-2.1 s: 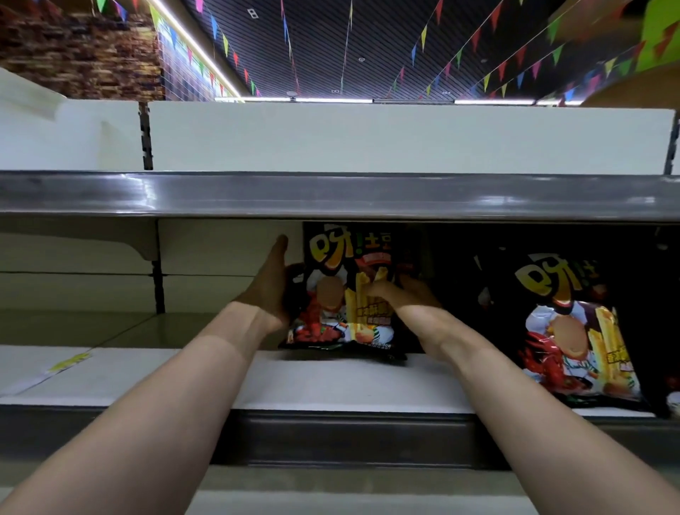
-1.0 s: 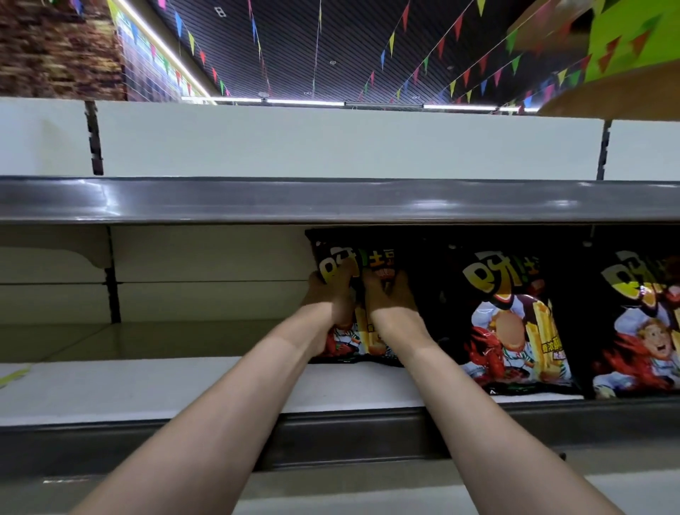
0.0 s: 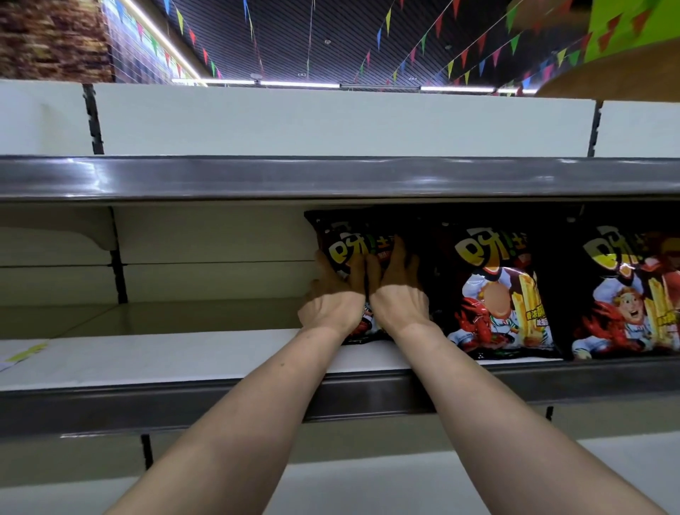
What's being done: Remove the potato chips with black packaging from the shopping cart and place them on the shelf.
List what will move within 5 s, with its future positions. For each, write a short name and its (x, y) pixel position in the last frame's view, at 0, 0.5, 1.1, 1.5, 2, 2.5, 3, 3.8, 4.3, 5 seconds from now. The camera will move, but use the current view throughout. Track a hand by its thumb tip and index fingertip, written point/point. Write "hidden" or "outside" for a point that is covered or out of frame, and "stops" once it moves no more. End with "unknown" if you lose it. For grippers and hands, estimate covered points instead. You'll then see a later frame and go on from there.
black potato chip bag: (367, 276) (364, 272) (348, 264) stops
left hand: (357, 271)/(336, 281) (319, 271)/(286, 250) outside unknown
right hand: (367, 256)/(393, 234) (345, 280)/(352, 282) outside unknown

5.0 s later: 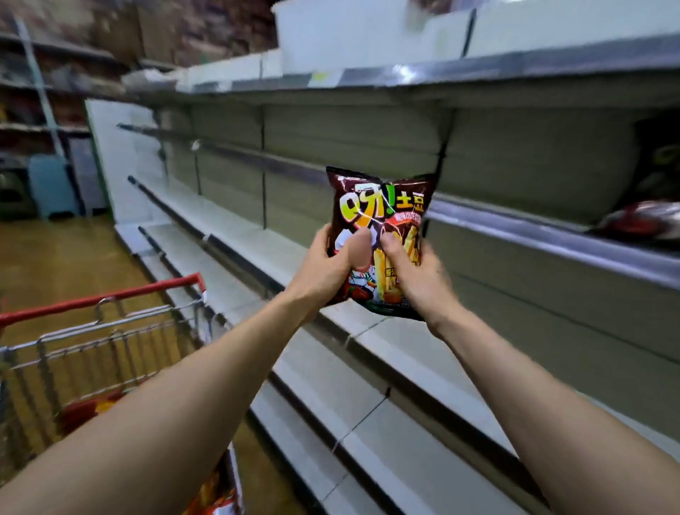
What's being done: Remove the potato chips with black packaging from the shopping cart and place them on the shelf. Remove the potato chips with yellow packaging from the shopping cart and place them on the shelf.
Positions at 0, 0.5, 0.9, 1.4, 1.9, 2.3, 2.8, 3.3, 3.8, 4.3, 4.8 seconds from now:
black potato chip bag: (377, 242) outside outside outside outside outside outside outside hidden hidden hidden
left hand: (368, 233)/(355, 232) outside/(605, 195) outside/(647, 175) outside/(644, 187) outside/(621, 166) (669, 147)/outside (632, 155)/(602, 172) (393, 244)/(391, 243) (175, 422)/(175, 423) outside (142, 513)/outside
right hand: (380, 233)/(389, 236) outside/(672, 210) outside outside outside outside (649, 192)/(670, 177) (421, 272)/(423, 266) (181, 423)/(187, 405) outside/(171, 480) outside/(149, 493)

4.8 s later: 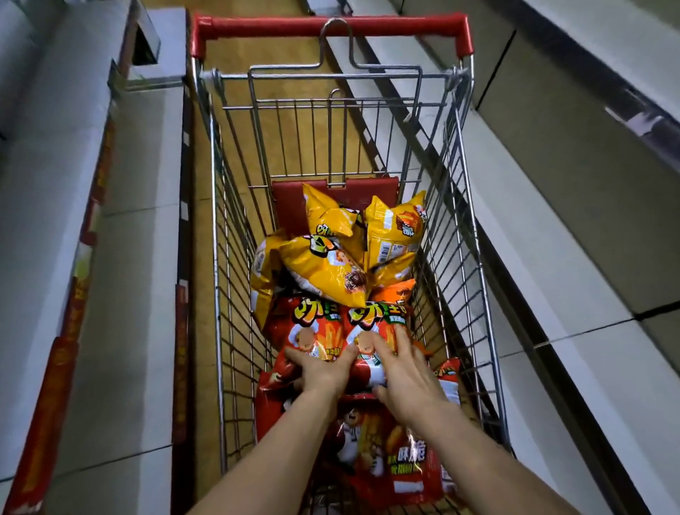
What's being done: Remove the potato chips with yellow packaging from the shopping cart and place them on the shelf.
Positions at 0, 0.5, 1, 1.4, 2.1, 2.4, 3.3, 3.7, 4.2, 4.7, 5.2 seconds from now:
yellow potato chip bag: (322, 269) (322, 269) (329, 199) (345, 186) (330, 159) (324, 168) (348, 128) (359, 45) outside hidden hidden
yellow potato chip bag: (394, 229) (394, 229) (394, 229) (394, 229) (394, 229) (394, 229) (392, 179) (375, 186) (465, 119) outside hidden
left hand: (358, 343)/(282, 349) (346, 303)/(291, 307) (355, 198)/(322, 235) (345, 241)/(344, 246) (323, 207)/(330, 224) (309, 192)/(309, 229) (312, 165)/(332, 183) (315, 123)/(341, 132) (411, 18)/(410, 88) unknown
right hand: (379, 381)/(367, 326) (376, 332)/(363, 288) (359, 265)/(370, 238) (356, 211)/(366, 211) (331, 197)/(333, 216) (343, 185)/(345, 208) (406, 153)/(404, 153) (398, 168)/(388, 161) (453, 16)/(435, 68) outside unknown

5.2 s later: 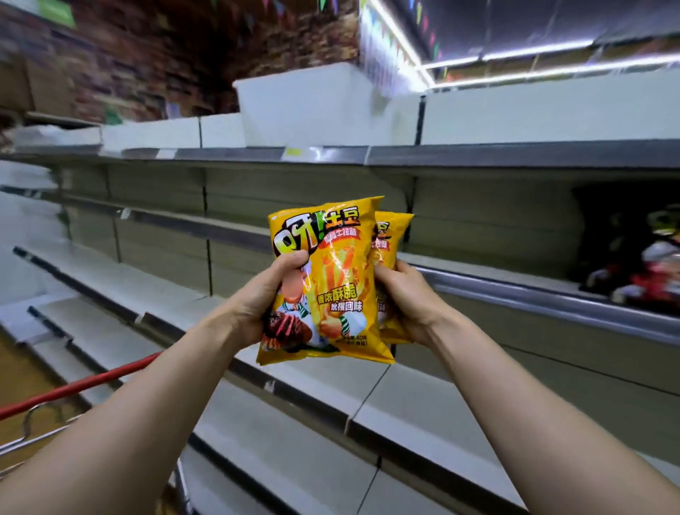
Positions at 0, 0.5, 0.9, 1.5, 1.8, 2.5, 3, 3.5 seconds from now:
yellow potato chip bag: (324, 281) (460, 266) (494, 245) (487, 227) (490, 226) (488, 227) (536, 239) (532, 240)
yellow potato chip bag: (387, 271) (511, 264) (543, 251) (534, 236) (542, 231) (536, 226) (530, 209) (525, 191)
left hand: (315, 261)/(330, 273) (428, 237)/(442, 262) (467, 224)/(481, 250) (474, 206)/(488, 227) (480, 206)/(486, 219) (477, 211)/(479, 219) (547, 201)/(537, 220) (509, 230)/(514, 234)
right hand: (356, 263)/(360, 264) (511, 242)/(511, 258) (548, 213)/(547, 239) (527, 221)/(520, 236) (544, 215)/(544, 227) (525, 238)/(526, 217) (555, 232)/(569, 240) (556, 244)/(558, 250)

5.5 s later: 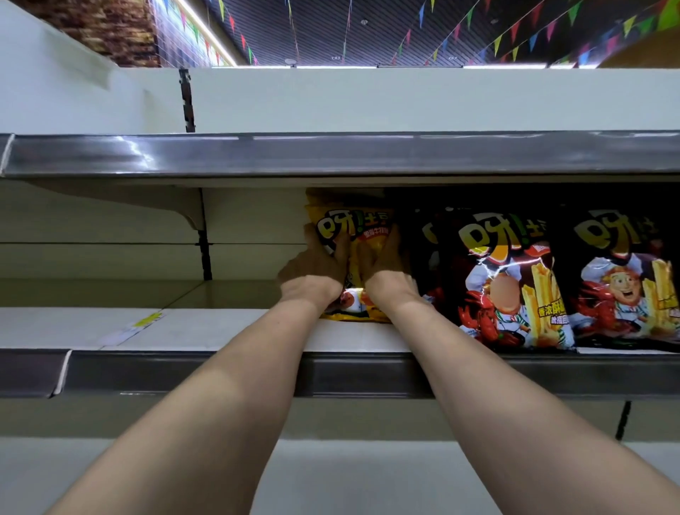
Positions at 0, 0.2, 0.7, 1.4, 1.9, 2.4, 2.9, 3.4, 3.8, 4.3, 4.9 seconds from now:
yellow potato chip bag: (354, 260) (354, 264) (419, 319) stops
left hand: (334, 273)/(320, 293) (348, 230)/(306, 222) (183, 292)/(179, 292) unknown
right hand: (376, 278)/(383, 281) (355, 248)/(367, 220) (230, 322)/(225, 306) unknown

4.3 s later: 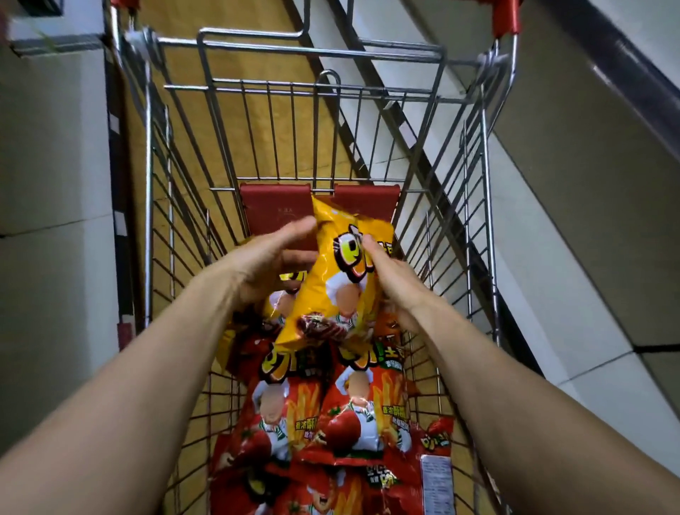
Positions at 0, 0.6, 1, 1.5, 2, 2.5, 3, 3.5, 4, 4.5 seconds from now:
yellow potato chip bag: (338, 278) (310, 292) (310, 276) (307, 218) (470, 54) hidden hidden hidden hidden hidden
yellow potato chip bag: hidden (375, 285) (374, 266) (499, 246) hidden hidden hidden hidden hidden hidden
left hand: (322, 227)/(326, 239) (328, 258)/(284, 263) (303, 248)/(320, 264) (279, 204)/(369, 246) unknown
right hand: (355, 228)/(365, 256) (374, 268)/(404, 275) (383, 264)/(393, 269) (516, 293)/(560, 291) unknown

